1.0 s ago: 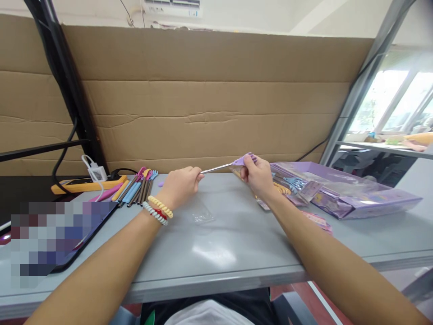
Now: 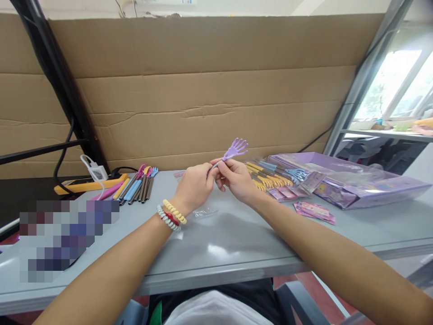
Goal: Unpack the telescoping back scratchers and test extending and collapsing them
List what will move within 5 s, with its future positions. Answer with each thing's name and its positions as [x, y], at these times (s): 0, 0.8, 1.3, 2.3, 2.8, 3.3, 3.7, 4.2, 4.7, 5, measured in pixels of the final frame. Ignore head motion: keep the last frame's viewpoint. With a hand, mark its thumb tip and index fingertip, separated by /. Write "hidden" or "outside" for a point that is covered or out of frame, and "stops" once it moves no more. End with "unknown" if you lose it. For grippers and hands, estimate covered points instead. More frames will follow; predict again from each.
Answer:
purple telescoping back scratcher: [218, 163] [234, 159] [228, 135] [257, 129] [341, 121] [257, 163] [250, 166] [246, 176] [243, 200] [240, 193]
small purple handle grip: hidden hidden [206, 173] [218, 177] [189, 175] [199, 180] [190, 177] [168, 192] [165, 191] [164, 190]
left hand: [217, 170]/[214, 181] [219, 177]/[219, 183] [224, 176]/[216, 174] [244, 178]/[220, 188] [214, 173]/[199, 182] [203, 181]/[206, 179] [192, 179]/[197, 178] [165, 192]/[169, 195] [185, 178]/[185, 162] [189, 177]/[188, 176]
right hand: [219, 162]/[212, 167] [249, 137]/[245, 145] [223, 144]/[218, 149] [254, 134]/[250, 139] [327, 124]/[327, 123] [257, 150]/[251, 154] [246, 152]/[243, 160] [233, 161]/[237, 170] [219, 191]/[230, 200] [222, 190]/[227, 195]

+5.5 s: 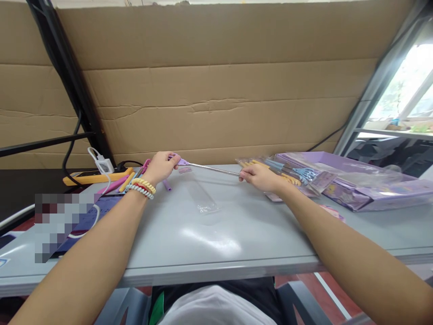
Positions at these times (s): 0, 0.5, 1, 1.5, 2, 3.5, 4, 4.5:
purple telescoping back scratcher: [220, 171] [220, 175] [229, 178] [245, 190] [248, 192] [251, 199] stops
clear plastic sleeve: [200, 192] [200, 192] [200, 192] [202, 193] [212, 198] [215, 249] [231, 248] [222, 233]
small pink label card: [185, 170] [185, 170] [185, 170] [185, 169] [203, 172] [221, 188] [255, 152] [235, 192]
left hand: [181, 158]/[178, 165] [203, 161]/[202, 164] [214, 164]/[209, 157] [202, 189]/[196, 181] [215, 217]/[213, 190] [217, 187]/[214, 178] [212, 191]/[218, 168] [216, 190]/[219, 176]
right hand: [240, 175]/[242, 182] [226, 179]/[225, 185] [225, 180]/[230, 186] [233, 183]/[243, 191] [237, 184]/[244, 189] [224, 188]/[223, 186] [258, 147]/[259, 151] [233, 177]/[228, 183]

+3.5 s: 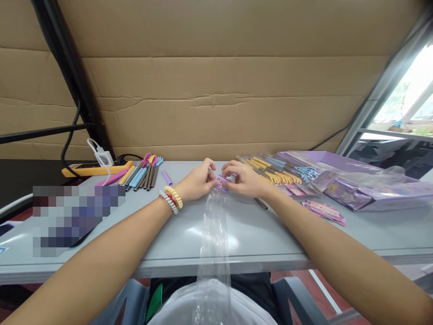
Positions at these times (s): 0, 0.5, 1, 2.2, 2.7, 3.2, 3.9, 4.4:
clear plastic sleeve: [214, 244] [231, 243] [222, 228] [239, 208] [220, 213] stops
small pink label card: [221, 184] [257, 149] [236, 189] [231, 188] [232, 189] [243, 170] [316, 202] hidden
left hand: [218, 183]/[214, 174] [213, 187]/[219, 164] [217, 186]/[220, 172] [213, 181]/[209, 170] [210, 195]/[212, 184] [210, 185]/[208, 177] [212, 189]/[209, 183] [213, 190]/[209, 184]
right hand: [224, 184]/[224, 183] [261, 143]/[262, 148] [234, 174]/[229, 179] [232, 186]/[229, 185] [231, 195]/[239, 188] [243, 169]/[242, 165] [313, 201]/[310, 198] [295, 197]/[296, 194]

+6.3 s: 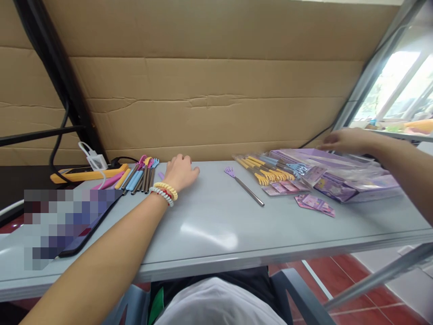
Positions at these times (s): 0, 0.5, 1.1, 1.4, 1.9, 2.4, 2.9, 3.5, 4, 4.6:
purple telescoping back scratcher: [244, 186] [244, 186] [238, 183] [240, 162] [238, 160] [241, 158] [235, 162] [227, 163] [224, 172] [219, 176]
small purple handle grip: [162, 176] [162, 176] [183, 182] [193, 177] [204, 172] [205, 168] hidden hidden [203, 175] [193, 175]
left hand: [195, 168]/[189, 165] [162, 171]/[160, 171] [179, 185]/[182, 184] [191, 179]/[188, 179] [199, 175]/[199, 175] [203, 171]/[204, 172] [210, 174]/[210, 178] [204, 173]/[198, 183] [204, 178]/[197, 179] [195, 167]/[183, 177]
right hand: [316, 149]/[322, 149] [232, 183]/[244, 181] [232, 181]/[241, 185] [238, 161]/[237, 162] [235, 160]/[238, 159] [238, 158]/[244, 156] [231, 163]/[233, 162] [238, 164]/[238, 160] [225, 170]/[233, 177] [224, 179]/[232, 186]

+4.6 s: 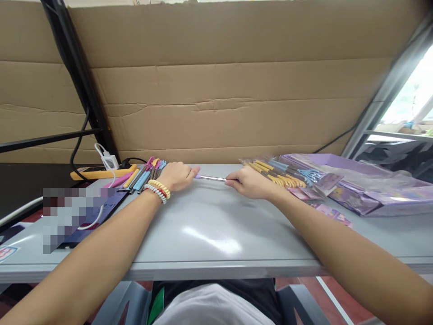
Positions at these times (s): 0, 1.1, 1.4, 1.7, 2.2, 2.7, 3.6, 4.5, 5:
purple telescoping back scratcher: [223, 180] [225, 180] [220, 182] [218, 181] [226, 180] [224, 157] [258, 167] [257, 160] [224, 152]
small purple handle grip: [196, 177] [206, 178] [204, 179] [209, 179] [211, 181] hidden hidden [230, 179] [213, 170]
left hand: [199, 169]/[188, 179] [202, 167]/[193, 180] [197, 169]/[189, 177] [204, 170]/[194, 180] [216, 184]/[212, 186] [219, 163]/[220, 166] unknown
right hand: [228, 183]/[237, 190] [224, 182]/[228, 191] [220, 185]/[232, 196] [222, 184]/[233, 194] [232, 183]/[232, 180] [228, 155]/[230, 152] [227, 166]/[256, 177] [235, 163]/[259, 169] [207, 152]/[226, 156]

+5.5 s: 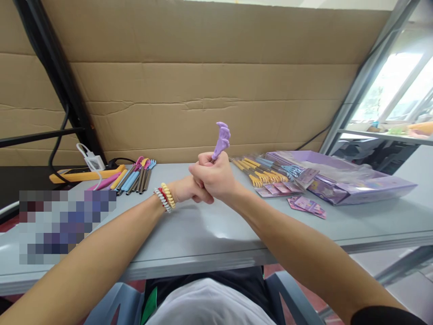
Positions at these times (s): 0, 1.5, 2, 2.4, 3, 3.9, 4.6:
purple telescoping back scratcher: [214, 160] [228, 152] [233, 147] [235, 146] [215, 139] [233, 146] [241, 142]
small purple handle grip: hidden [209, 173] [214, 172] [213, 172] [202, 162] [210, 167] [212, 166]
right hand: [196, 170]/[215, 169] [209, 154]/[229, 157] [214, 150]/[235, 152] [216, 149]/[236, 151] [199, 152]/[206, 148] [200, 152]/[207, 163] [213, 143]/[225, 152]

